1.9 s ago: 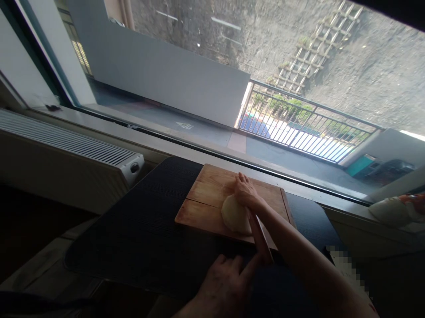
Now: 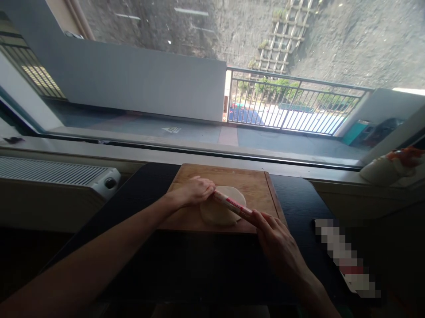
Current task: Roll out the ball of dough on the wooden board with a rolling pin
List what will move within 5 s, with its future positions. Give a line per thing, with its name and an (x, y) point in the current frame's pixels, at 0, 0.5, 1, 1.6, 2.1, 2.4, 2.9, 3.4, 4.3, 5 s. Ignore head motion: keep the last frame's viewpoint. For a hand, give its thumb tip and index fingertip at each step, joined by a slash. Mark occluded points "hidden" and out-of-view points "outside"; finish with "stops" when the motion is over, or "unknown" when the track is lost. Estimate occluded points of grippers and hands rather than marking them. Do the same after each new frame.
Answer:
wooden rolling pin: (232, 205) (232, 203) (233, 200) (230, 208) (231, 212) (231, 205) (230, 213) (228, 207) (220, 203) (220, 207)
left hand: (216, 188)/(216, 190) (218, 189)/(221, 186) (223, 180)/(224, 179) (214, 195)/(213, 183) (209, 207)/(211, 194) (218, 184)/(220, 181) (204, 214)/(207, 199) (207, 215)/(207, 198) (198, 225)/(204, 207) (201, 242)/(209, 222)
right hand: (263, 229)/(251, 209) (261, 229)/(251, 210) (256, 218)/(252, 206) (254, 222)/(253, 207) (261, 225)/(255, 208) (257, 219)/(254, 207) (259, 217)/(255, 202) (253, 203)/(248, 194) (227, 182)/(228, 188) (226, 190)/(224, 184)

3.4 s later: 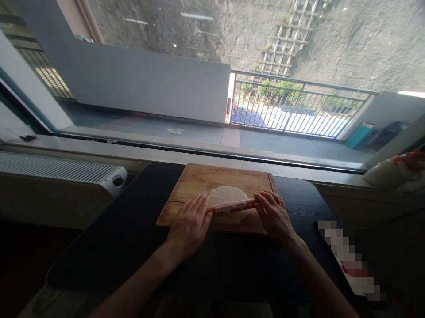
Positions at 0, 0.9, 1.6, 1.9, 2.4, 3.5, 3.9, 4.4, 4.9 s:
wooden rolling pin: (232, 207) (225, 202) (225, 206) (213, 201) (219, 208) (216, 205) (215, 206) (228, 213) (213, 206)
left hand: (212, 214)/(212, 197) (203, 223)/(210, 206) (206, 239)/(215, 220) (196, 231)/(202, 214) (204, 241)/(213, 225) (201, 244)/(205, 224) (200, 245)/(204, 224) (219, 256)/(216, 249) (207, 258)/(201, 260)
right hand: (258, 204)/(253, 195) (232, 182)/(232, 188) (231, 190)/(229, 184) (209, 182)/(209, 178) (220, 192)/(219, 189) (212, 196)/(210, 188) (208, 199)/(207, 190) (231, 210)/(223, 201) (202, 207)/(202, 195)

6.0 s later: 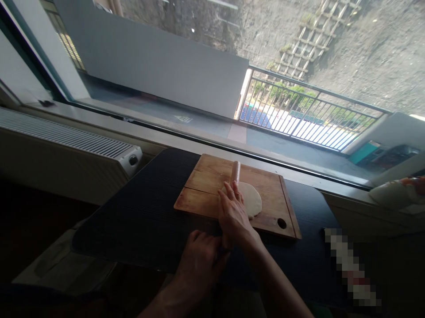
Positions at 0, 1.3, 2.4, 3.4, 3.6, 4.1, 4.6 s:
wooden rolling pin: (233, 199) (254, 206) (244, 206) (253, 196) (253, 199) (246, 191) (244, 201)
left hand: (225, 252)/(226, 250) (272, 190)/(265, 193) (251, 194)/(252, 188) (266, 182)/(259, 179) (265, 185)/(259, 181) (260, 178)/(252, 177) (242, 195)/(240, 185)
right hand: (221, 204)/(218, 192) (256, 254)/(248, 231) (262, 263)/(250, 241) (279, 214)/(277, 203) (279, 216)/(276, 205) (275, 187)/(275, 182) (274, 200)/(274, 191)

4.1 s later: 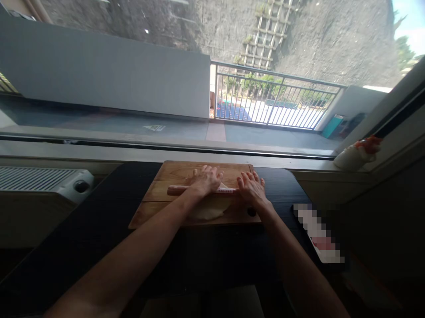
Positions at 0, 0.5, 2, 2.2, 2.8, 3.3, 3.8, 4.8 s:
wooden rolling pin: (212, 191) (208, 202) (204, 193) (201, 190) (201, 191) (206, 201) (198, 196) (207, 204)
left hand: (223, 173)/(218, 174) (203, 197)/(202, 186) (190, 208)/(196, 194) (190, 207)/(194, 192) (189, 210)/(193, 194) (189, 223)/(200, 203) (185, 226)/(196, 205) (189, 234)/(202, 220)
right hand: (239, 179)/(241, 174) (239, 193)/(241, 184) (214, 173)/(214, 169) (200, 165)/(203, 164) (200, 169)/(201, 168) (216, 183)/(215, 176) (188, 173)/(193, 165) (214, 179)/(214, 173)

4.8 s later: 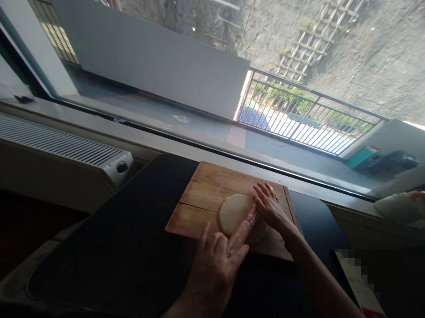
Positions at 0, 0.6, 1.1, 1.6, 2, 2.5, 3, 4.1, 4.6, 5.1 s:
wooden rolling pin: (248, 223) (241, 220) (242, 217) (244, 218) (248, 215) (245, 214) (255, 207) (243, 213) (246, 210) (244, 200)
left hand: (234, 257)/(250, 245) (238, 264)/(249, 239) (237, 270)/(249, 244) (204, 209)/(209, 197) (257, 194)/(256, 190) (242, 196)/(240, 185) unknown
right hand: (255, 195)/(253, 186) (239, 184)/(241, 176) (227, 184)/(228, 172) (233, 186)/(236, 173) (256, 257)/(254, 225) (277, 262)/(266, 235) (280, 240)/(277, 222) (270, 249)/(271, 224) (272, 236)/(272, 216) (266, 207)/(266, 197)

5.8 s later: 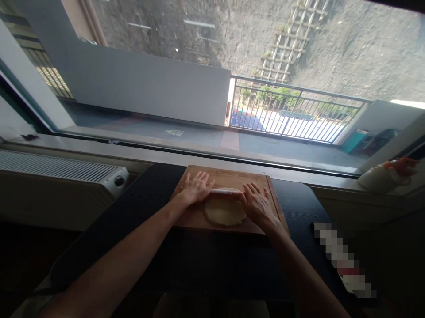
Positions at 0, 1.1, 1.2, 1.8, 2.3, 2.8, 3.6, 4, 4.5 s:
wooden rolling pin: (225, 193) (223, 198) (222, 192) (224, 199) (223, 211) (213, 195) (212, 203) (210, 190) (216, 207)
left hand: (214, 182)/(210, 176) (209, 195)/(207, 184) (209, 185)/(206, 178) (212, 199)/(209, 185) (202, 224)/(205, 204) (197, 199)/(195, 190) (194, 215)/(197, 200) (192, 189)/(190, 183) (196, 233)/(202, 213)
right hand: (242, 194)/(243, 188) (240, 194)/(240, 192) (235, 182)/(236, 187) (239, 197)/(241, 194) (244, 215)/(245, 199) (208, 186)/(212, 182) (209, 198)/(212, 187) (200, 177)/(204, 174) (215, 209)/(217, 194)

